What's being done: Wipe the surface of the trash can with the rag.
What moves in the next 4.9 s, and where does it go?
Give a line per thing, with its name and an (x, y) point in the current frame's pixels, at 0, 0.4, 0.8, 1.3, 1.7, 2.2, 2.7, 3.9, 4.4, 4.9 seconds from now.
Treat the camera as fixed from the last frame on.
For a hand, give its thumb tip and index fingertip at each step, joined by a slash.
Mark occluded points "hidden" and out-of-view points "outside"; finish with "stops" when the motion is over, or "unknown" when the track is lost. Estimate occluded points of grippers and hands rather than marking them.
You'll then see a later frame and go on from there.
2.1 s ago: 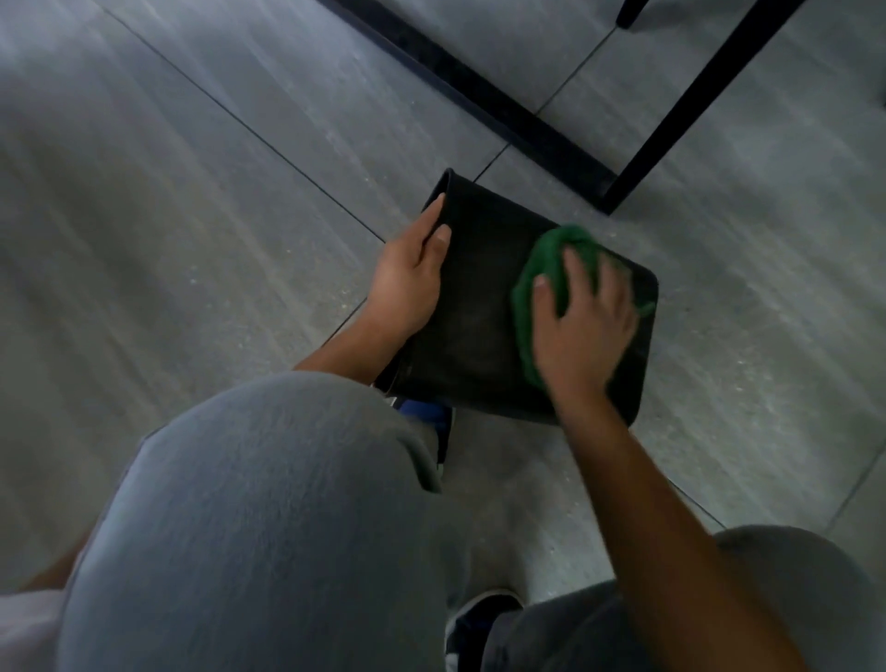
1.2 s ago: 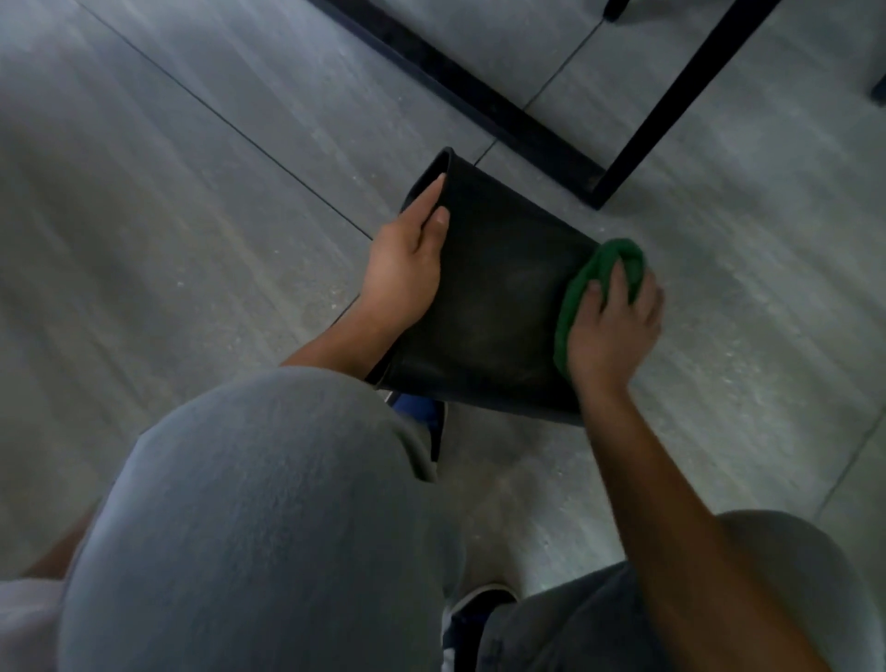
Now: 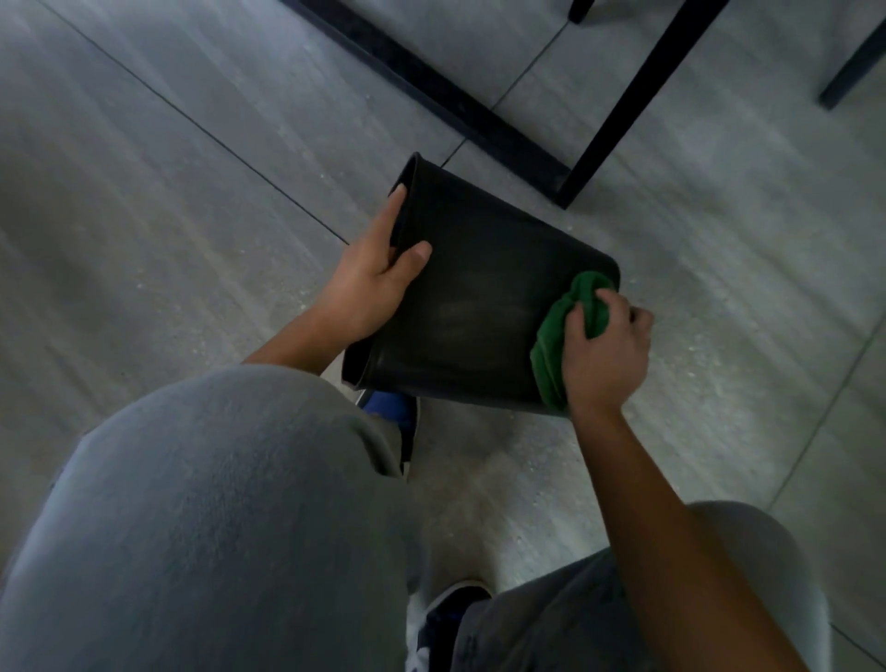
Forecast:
black plastic trash can: (482, 294) (490, 294) (493, 290) (493, 324) (493, 318) (492, 314) (481, 310) (481, 304) (479, 300) (500, 306)
green rag: (568, 333) (583, 339) (587, 342) (635, 336) (623, 337) (661, 361) (637, 350) (612, 296) (600, 297) (416, 244)
left hand: (423, 234)/(402, 177) (406, 396)/(393, 293) (399, 361)/(391, 283) (494, 183)/(523, 152) (452, 227)/(471, 137) (408, 218)/(412, 153) (396, 216)/(395, 158) (392, 205)/(391, 163) (390, 200)/(391, 159) (377, 172)/(404, 169)
right hand: (576, 310)/(597, 298) (602, 314)/(621, 305) (605, 317)/(625, 308) (666, 292)/(683, 276) (642, 300)/(668, 285) (673, 322)/(704, 304) (626, 333)/(687, 293) (606, 295)/(630, 273) (579, 302)/(625, 276) (393, 271)/(425, 227)

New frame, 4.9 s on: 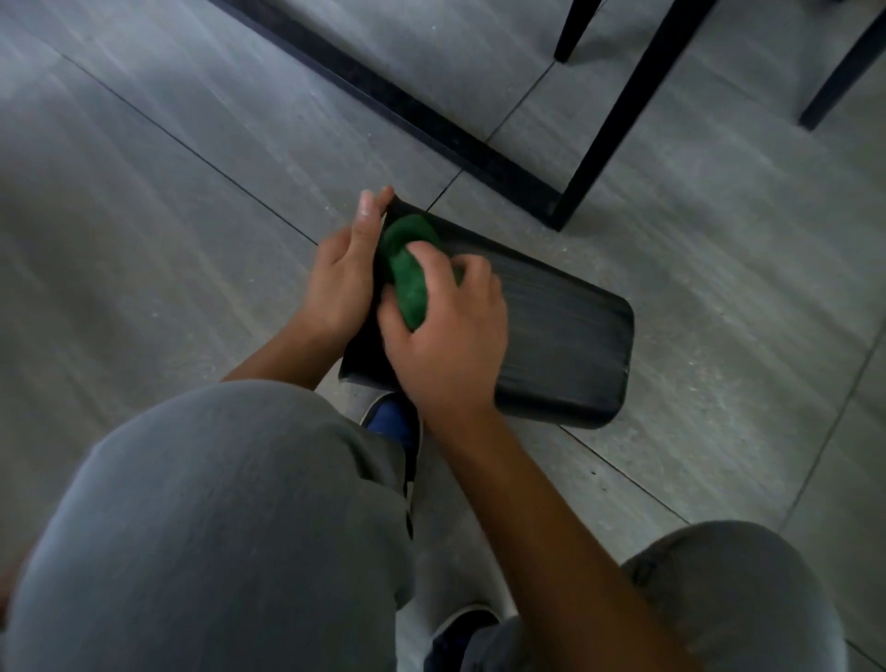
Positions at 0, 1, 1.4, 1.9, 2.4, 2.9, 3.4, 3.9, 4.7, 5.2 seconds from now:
black plastic trash can: (491, 321) (475, 316) (476, 319) (479, 321) (470, 313) (470, 313) (469, 303) (492, 305) (487, 307) (500, 308)
green rag: (410, 266) (503, 294) (602, 340) (618, 331) (524, 301) (597, 313) (569, 312) (447, 300) (574, 332) (468, 330)
left hand: (373, 202)/(399, 198) (356, 209)/(385, 201) (358, 213)/(385, 201) (377, 226)/(381, 197) (374, 228)/(379, 200) (377, 225)/(377, 193) (387, 216)/(390, 186) (393, 209)/(396, 184) (395, 214)/(393, 186) (399, 220)/(399, 189)
right hand: (388, 291)/(418, 250) (495, 264)/(528, 223) (640, 308)/(639, 289) (610, 317)/(650, 291) (529, 316)/(535, 274) (597, 315)/(607, 282) (567, 318)/(580, 288) (459, 321)/(461, 282) (568, 344)/(593, 315) (468, 346)/(484, 318)

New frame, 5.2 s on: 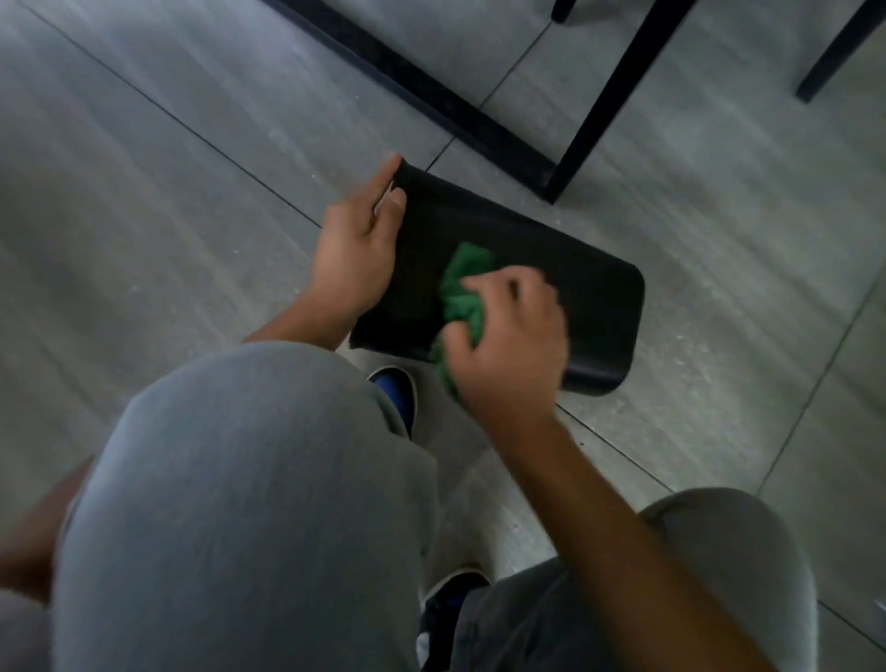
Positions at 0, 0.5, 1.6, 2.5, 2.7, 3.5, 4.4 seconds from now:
black plastic trash can: (496, 280) (478, 283) (478, 288) (510, 245) (526, 255) (546, 273) (549, 273)
green rag: (464, 302) (602, 328) (465, 270) (611, 331) (620, 315) (623, 226) (640, 271)
left hand: (392, 186)/(392, 154) (377, 190)/(378, 153) (380, 195)/(381, 165) (489, 163)/(523, 95) (524, 169)/(560, 79) (558, 206)/(604, 102) (407, 184)/(388, 137)
right hand: (463, 318)/(479, 290) (605, 308)/(621, 278) (462, 298)/(461, 291) (623, 274)/(615, 266) (651, 226)/(654, 198) (608, 84)/(645, 64) (628, 120)/(670, 77)

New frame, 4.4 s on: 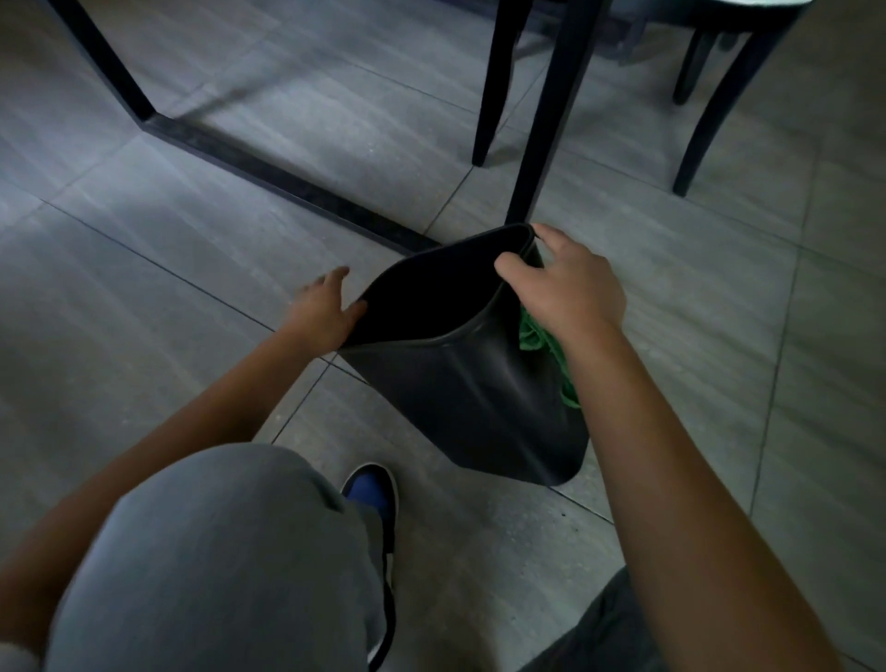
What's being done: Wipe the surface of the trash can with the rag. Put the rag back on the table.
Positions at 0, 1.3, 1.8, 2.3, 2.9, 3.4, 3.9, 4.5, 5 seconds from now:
black plastic trash can: (478, 358) (446, 327) stops
green rag: (544, 346) (582, 378) (524, 247) outside hidden hidden hidden hidden hidden
left hand: (361, 302)/(344, 269) (340, 292)/(351, 263) (400, 201)/(416, 218) outside unknown
right hand: (501, 246)/(532, 212) (540, 299)/(560, 270) (526, 158)/(531, 148) outside unknown

